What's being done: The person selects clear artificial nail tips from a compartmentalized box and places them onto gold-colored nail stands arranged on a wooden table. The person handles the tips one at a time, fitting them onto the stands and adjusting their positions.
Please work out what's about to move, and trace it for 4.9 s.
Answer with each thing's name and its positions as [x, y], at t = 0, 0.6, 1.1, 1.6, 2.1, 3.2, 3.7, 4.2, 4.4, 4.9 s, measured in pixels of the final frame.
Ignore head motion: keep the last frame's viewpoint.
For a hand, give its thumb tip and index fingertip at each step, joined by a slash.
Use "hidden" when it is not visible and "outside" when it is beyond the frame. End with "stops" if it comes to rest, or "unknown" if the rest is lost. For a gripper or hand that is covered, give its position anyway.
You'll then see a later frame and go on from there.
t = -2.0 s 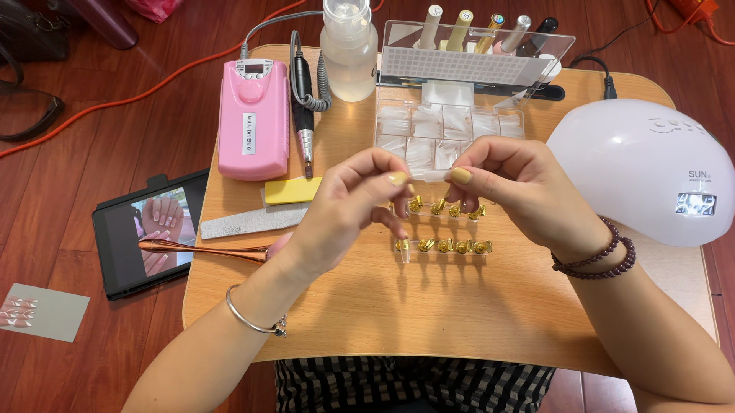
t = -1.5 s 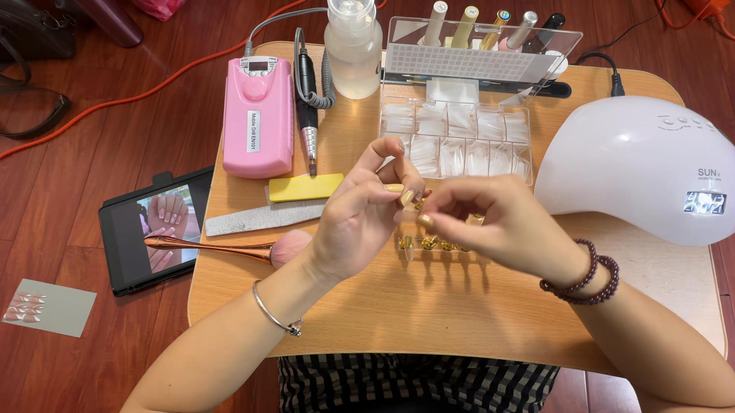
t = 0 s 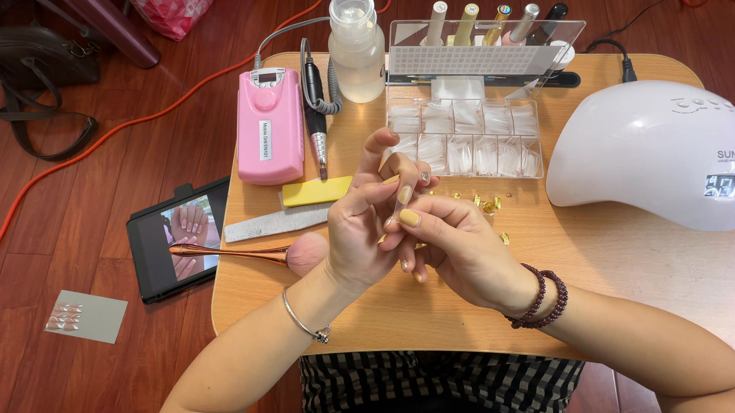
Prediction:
clear artificial nail tip: [399, 210] [403, 211] [402, 214] [400, 212] [421, 186] [452, 202] stops
left hand: [393, 184]/[393, 135] [389, 187]/[389, 146] [394, 191]/[394, 142] [395, 189]/[398, 144] [417, 172]/[424, 162] [406, 208]/[414, 154] [391, 196]/[410, 189] [409, 200]/[417, 194] [408, 200]/[416, 193] [396, 218]/[414, 212]
right hand: [404, 215]/[392, 231] [410, 218]/[397, 234] [408, 221]/[395, 240] [407, 219]/[393, 238] [426, 196]/[419, 210] [460, 216]/[464, 190] [453, 215]/[456, 188] [454, 214]/[457, 188] [453, 214]/[456, 188] [457, 210]/[457, 180]

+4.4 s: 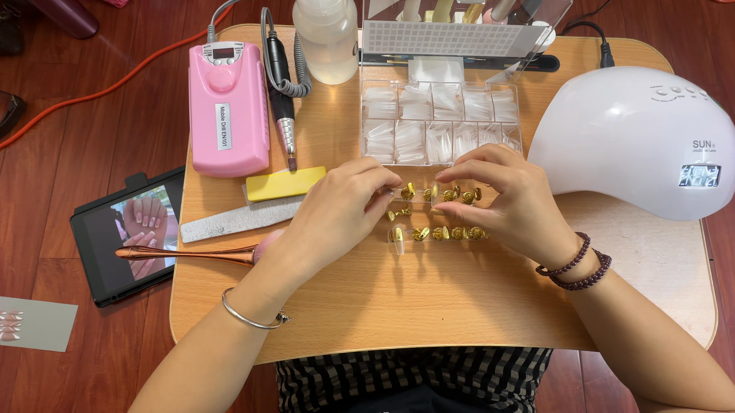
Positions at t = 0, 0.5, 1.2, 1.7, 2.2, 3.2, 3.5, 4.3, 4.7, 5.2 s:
gold nail stand with clear tip: [399, 213] [398, 213] [389, 206] [390, 189] [389, 190] stops
left hand: [388, 194]/[397, 186] [376, 213]/[395, 207] [383, 210]/[375, 211] [390, 179]/[379, 198] [363, 186]/[377, 175] [381, 204]/[382, 190] [381, 203]/[381, 191] [367, 203]/[376, 190] [363, 196]/[372, 186] [372, 157]/[376, 156]
right hand: [436, 209]/[440, 181] [441, 205]/[441, 173] [450, 186]/[445, 169] [461, 183]/[441, 173] [441, 204]/[438, 176] [444, 199]/[441, 178] [441, 199]/[437, 189] [404, 130]/[397, 128] [386, 128]/[384, 130] [406, 127]/[404, 120]

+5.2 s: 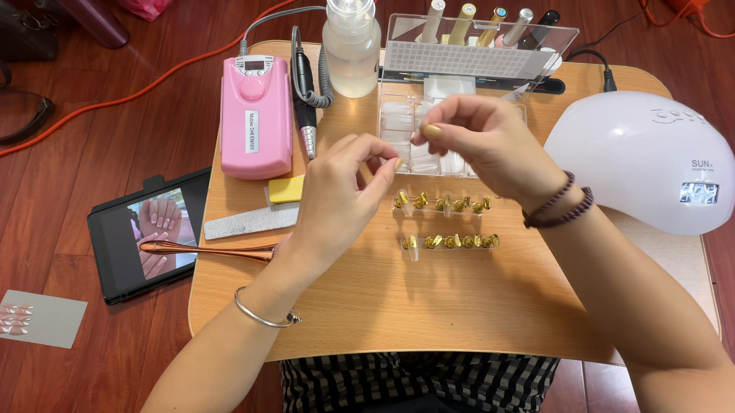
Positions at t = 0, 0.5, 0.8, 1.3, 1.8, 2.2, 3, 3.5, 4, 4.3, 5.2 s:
clear artificial nail tip: [418, 138] [437, 165] [442, 169] [445, 183] [444, 194] [463, 230] [465, 245] stops
left hand: [391, 159]/[395, 158] [434, 182]/[434, 169] [435, 183]/[436, 174] [431, 174]/[431, 180] [433, 183]/[430, 186] [458, 229]/[454, 227] [443, 248]/[439, 237] [449, 249]/[440, 239] [446, 245]/[441, 239] [445, 245]/[441, 238] [438, 249]/[454, 241]
right hand: [424, 133]/[422, 127] [448, 157]/[443, 158] [451, 162]/[448, 161] [452, 208]/[447, 197] [458, 216]/[450, 209] [466, 241]/[453, 244] [467, 255]/[450, 262] [464, 252]/[447, 266] [462, 250]/[448, 266] stops

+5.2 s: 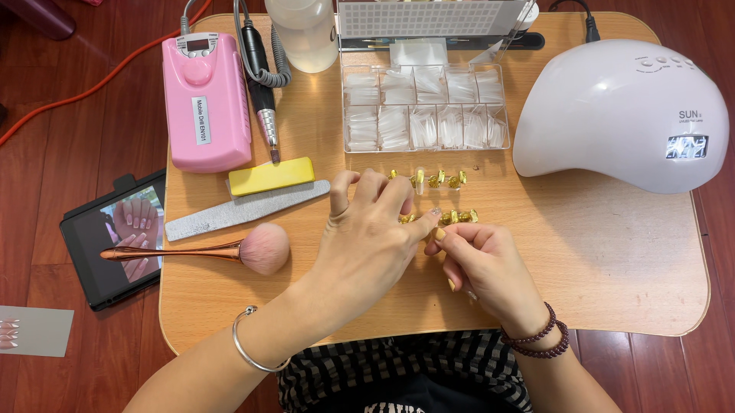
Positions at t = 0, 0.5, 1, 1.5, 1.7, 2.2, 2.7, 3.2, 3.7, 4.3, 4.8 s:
clear artificial nail tip: hidden hidden hidden hidden hidden hidden hidden hidden [431, 113] [428, 118] [432, 145]
left hand: [411, 232]/[427, 221] [406, 232]/[424, 224] [406, 209]/[425, 195] [403, 222]/[413, 215] [411, 227]/[407, 216] [412, 218]/[410, 219] [412, 219]/[410, 216] [409, 214]/[407, 219] [394, 208]/[397, 207] [395, 209]/[400, 209] [405, 203]/[406, 203]
right hand: [437, 232]/[429, 251] [439, 234]/[425, 248] [467, 241]/[444, 255] [478, 124]/[462, 132] [461, 98]/[445, 105] [428, 132]/[417, 122] [422, 126]/[414, 121] [433, 114]/[426, 116] [440, 105]/[436, 107] [449, 110]/[432, 103] [443, 129]/[431, 127]

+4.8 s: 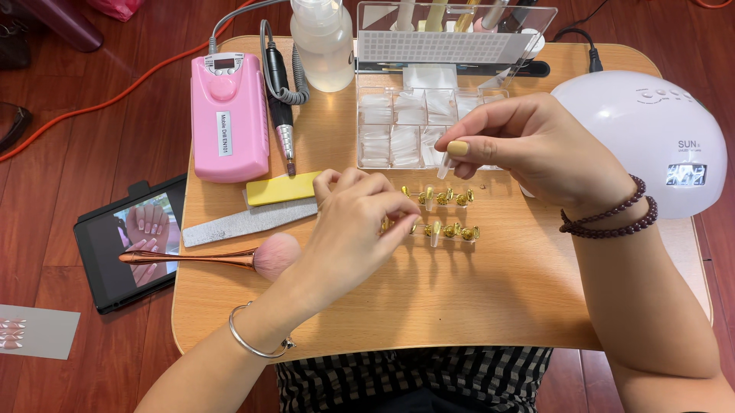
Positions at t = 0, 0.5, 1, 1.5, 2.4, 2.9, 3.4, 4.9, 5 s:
clear artificial nail tip: [444, 164] [438, 196] [429, 199] [438, 211] [436, 247] [438, 247] [439, 246] hidden hidden
left hand: [416, 217]/[417, 218] [422, 197]/[431, 197] [420, 204]/[424, 209] [427, 210]/[435, 203] [404, 232]/[400, 229] [402, 233]/[395, 234] [403, 234]/[392, 236] [427, 136]/[422, 148] [439, 138]/[430, 151]
right hand: [455, 149]/[444, 147] [446, 181]/[428, 176] [490, 162]/[465, 167] [477, 232]/[450, 238] [437, 261]/[416, 272] [440, 262]/[419, 270] [442, 261]/[421, 271] [422, 296]/[409, 300] [422, 297]/[409, 301]

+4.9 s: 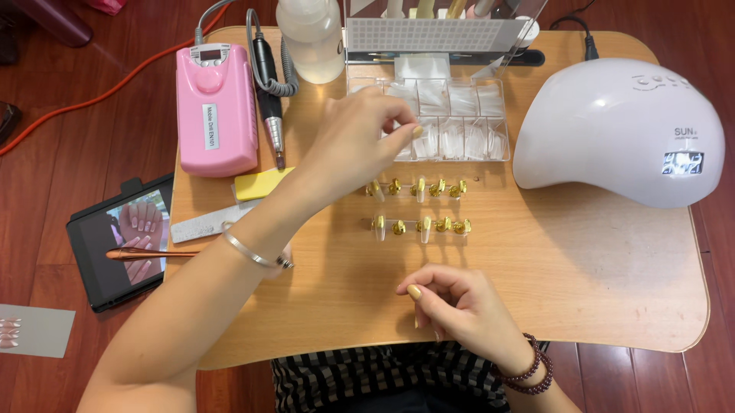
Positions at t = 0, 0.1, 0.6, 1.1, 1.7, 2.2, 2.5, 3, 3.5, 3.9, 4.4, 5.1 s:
clear artificial nail tip: hidden hidden hidden hidden hidden [402, 125] [413, 120] [443, 171] [452, 239] [477, 246] [496, 219] [480, 232]
left hand: [417, 127]/[412, 140] [430, 129]/[421, 143] [390, 125]/[389, 129] [385, 134]/[384, 143] [387, 140]/[382, 148] [396, 121]/[395, 128] [410, 117]/[405, 125] [433, 175]/[439, 175] [425, 226]/[428, 228] [398, 238]/[392, 218] [393, 240]/[390, 230] [391, 229]/[396, 225]
right hand: [413, 291]/[401, 296] [413, 292]/[401, 296] [414, 292]/[401, 298] [412, 292]/[400, 299] [413, 293]/[400, 299] [413, 294]/[401, 298] [413, 294]/[401, 299] [414, 292]/[402, 298] [463, 250]/[441, 259] [489, 248]/[473, 251] [502, 232]/[481, 238] [493, 230]/[474, 235]

